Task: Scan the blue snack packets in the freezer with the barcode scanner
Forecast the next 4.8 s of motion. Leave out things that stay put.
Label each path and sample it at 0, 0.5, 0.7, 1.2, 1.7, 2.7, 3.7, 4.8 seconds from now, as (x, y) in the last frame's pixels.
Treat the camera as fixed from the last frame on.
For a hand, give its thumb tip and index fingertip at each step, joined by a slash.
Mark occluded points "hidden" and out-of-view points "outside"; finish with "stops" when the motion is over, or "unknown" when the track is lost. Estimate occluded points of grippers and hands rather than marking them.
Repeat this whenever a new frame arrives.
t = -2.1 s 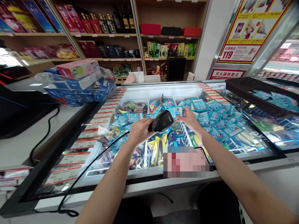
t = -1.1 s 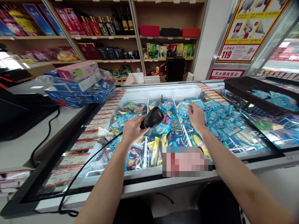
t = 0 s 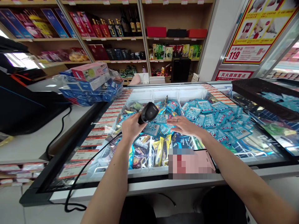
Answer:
black barcode scanner: (148, 114) (151, 115) (152, 116) (153, 116) (154, 115) (160, 119) stops
blue snack packet: (162, 119) (172, 118) (172, 118) (170, 118) (173, 112) (175, 113) (176, 113) (177, 111)
left hand: (146, 122)/(143, 115) (148, 123)/(146, 118) (149, 123)/(147, 118) (150, 123)/(148, 118) (150, 123)/(149, 117) (155, 125)/(155, 120) stops
right hand: (172, 130)/(167, 125) (174, 123)/(177, 116) (174, 123)/(177, 117) (174, 123)/(177, 118) (179, 116)/(183, 115) (179, 117)/(182, 115) (180, 118)/(182, 116) (182, 116)/(184, 107)

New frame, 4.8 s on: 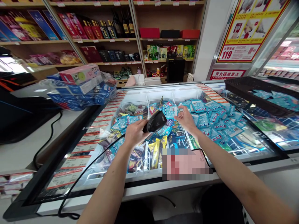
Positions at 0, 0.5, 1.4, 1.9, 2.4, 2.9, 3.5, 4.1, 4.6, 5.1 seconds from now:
black barcode scanner: (155, 122) (150, 120) (141, 119) (142, 121) (146, 122) (158, 113) (156, 118) (157, 121) stops
blue snack packet: (171, 112) (184, 109) hidden hidden hidden hidden hidden hidden hidden hidden
blue snack packet: hidden hidden (159, 129) (159, 127) (164, 123) (173, 114) stops
left hand: (150, 129)/(150, 124) (145, 127)/(144, 122) (137, 127)/(136, 121) (138, 129)/(137, 122) (140, 130)/(140, 123) (152, 122)/(151, 115) (150, 126)/(150, 119) (151, 127)/(152, 121) stops
right hand: (176, 117)/(177, 108) (188, 109)/(190, 107) (166, 135)/(159, 125) (166, 130)/(166, 129) (167, 127)/(169, 120) (177, 115)/(178, 108) (177, 115)/(179, 113) stops

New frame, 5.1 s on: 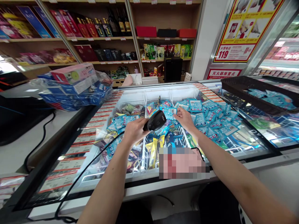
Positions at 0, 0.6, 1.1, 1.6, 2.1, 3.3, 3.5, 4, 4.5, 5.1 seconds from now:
black barcode scanner: (155, 121) (155, 121) (150, 119) (131, 119) (116, 122) (120, 124) (123, 126) (136, 124) (161, 116) (162, 120)
blue snack packet: (170, 113) (170, 113) (181, 108) hidden hidden hidden hidden hidden hidden hidden
blue snack packet: hidden hidden hidden (157, 129) (157, 129) (157, 122) (157, 121) (172, 111) (175, 111) (174, 111)
left hand: (148, 128)/(150, 122) (148, 128)/(149, 121) (145, 127)/(145, 120) (125, 129)/(125, 122) (113, 133)/(110, 126) (115, 135)/(113, 127) (117, 136)/(115, 128) (129, 133)/(129, 125) (156, 124)/(155, 119) (156, 127)/(156, 121)
right hand: (174, 115)/(176, 113) (175, 114)/(176, 106) (187, 110)/(188, 102) (176, 117)/(176, 117) (162, 130)/(157, 127) (158, 126)/(157, 122) (156, 127)/(157, 117) (174, 116)/(175, 107) (178, 114)/(180, 107) (177, 114)/(179, 111)

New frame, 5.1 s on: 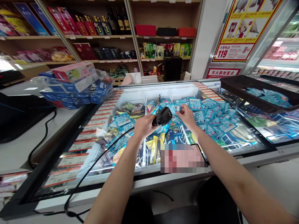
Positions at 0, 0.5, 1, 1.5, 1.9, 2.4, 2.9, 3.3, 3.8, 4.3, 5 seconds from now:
black barcode scanner: (163, 117) (164, 117) (164, 117) (163, 117) (161, 116) (145, 113) (109, 118) (97, 117) (102, 118) (122, 118) (139, 115)
blue snack packet: (174, 110) (175, 109) (175, 109) (175, 109) (193, 104) stops
blue snack packet: hidden hidden hidden hidden hidden hidden hidden (111, 131) (129, 124) (154, 112) (157, 108)
left hand: (157, 124)/(156, 119) (158, 125)/(158, 119) (158, 125)/(158, 119) (157, 125)/(157, 118) (155, 124)/(156, 118) (140, 122)/(139, 115) (108, 128)/(103, 123) (99, 126)/(92, 123) (103, 127)/(97, 124) (119, 127)/(115, 121) (137, 122)/(134, 117)
right hand: (177, 112)/(179, 109) (176, 112)/(179, 109) (176, 112)/(179, 109) (178, 111)/(178, 102) (182, 110)/(180, 105) (171, 116)/(171, 115) (129, 137)/(127, 121) (110, 145)/(107, 126) (128, 134)/(125, 126) (159, 114)/(157, 105) (159, 112)/(163, 106)

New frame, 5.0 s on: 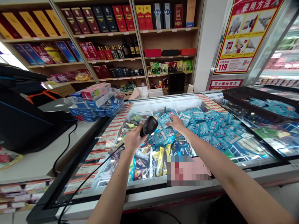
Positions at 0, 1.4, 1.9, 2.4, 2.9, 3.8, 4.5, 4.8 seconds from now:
black barcode scanner: (149, 126) (168, 125) (168, 125) (160, 122) (159, 123) (153, 123) stops
blue snack packet: (164, 119) (180, 116) (181, 116) (185, 116) hidden hidden hidden hidden
left hand: (147, 133)/(144, 128) (164, 134)/(162, 130) (164, 133)/(163, 129) (159, 130)/(156, 124) (157, 131)/(155, 125) (152, 130)/(149, 126) stops
right hand: (166, 123)/(169, 118) (185, 119)/(186, 115) (185, 119)/(186, 114) (182, 123)/(180, 118) (182, 127)/(179, 123) (172, 134)/(171, 128) (170, 135)/(171, 128) (171, 136)/(170, 126)

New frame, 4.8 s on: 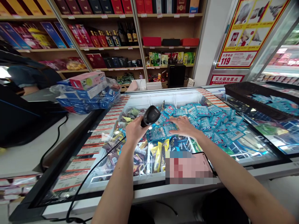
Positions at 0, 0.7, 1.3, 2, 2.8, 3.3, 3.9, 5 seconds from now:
black barcode scanner: (150, 116) (153, 117) (159, 120) (162, 123) (155, 118) (151, 117) (148, 115) (154, 118)
blue snack packet: (170, 128) (178, 116) (183, 110) (182, 111) (201, 110) hidden hidden hidden
blue snack packet: (157, 134) (157, 134) (157, 134) (157, 134) (157, 134) (157, 134) (157, 134) (175, 115)
left hand: (149, 125)/(145, 121) (151, 126)/(147, 121) (156, 129)/(155, 123) (159, 130)/(156, 127) (154, 127)/(151, 121) (151, 125)/(147, 120) (148, 124)/(143, 121) (153, 126)/(149, 122)
right hand: (170, 132)/(169, 121) (180, 114)/(182, 112) (184, 113)/(189, 109) (183, 114)/(188, 110) (193, 112)/(195, 106) (179, 125)/(178, 119) (169, 139)/(166, 138) (181, 115)/(182, 111)

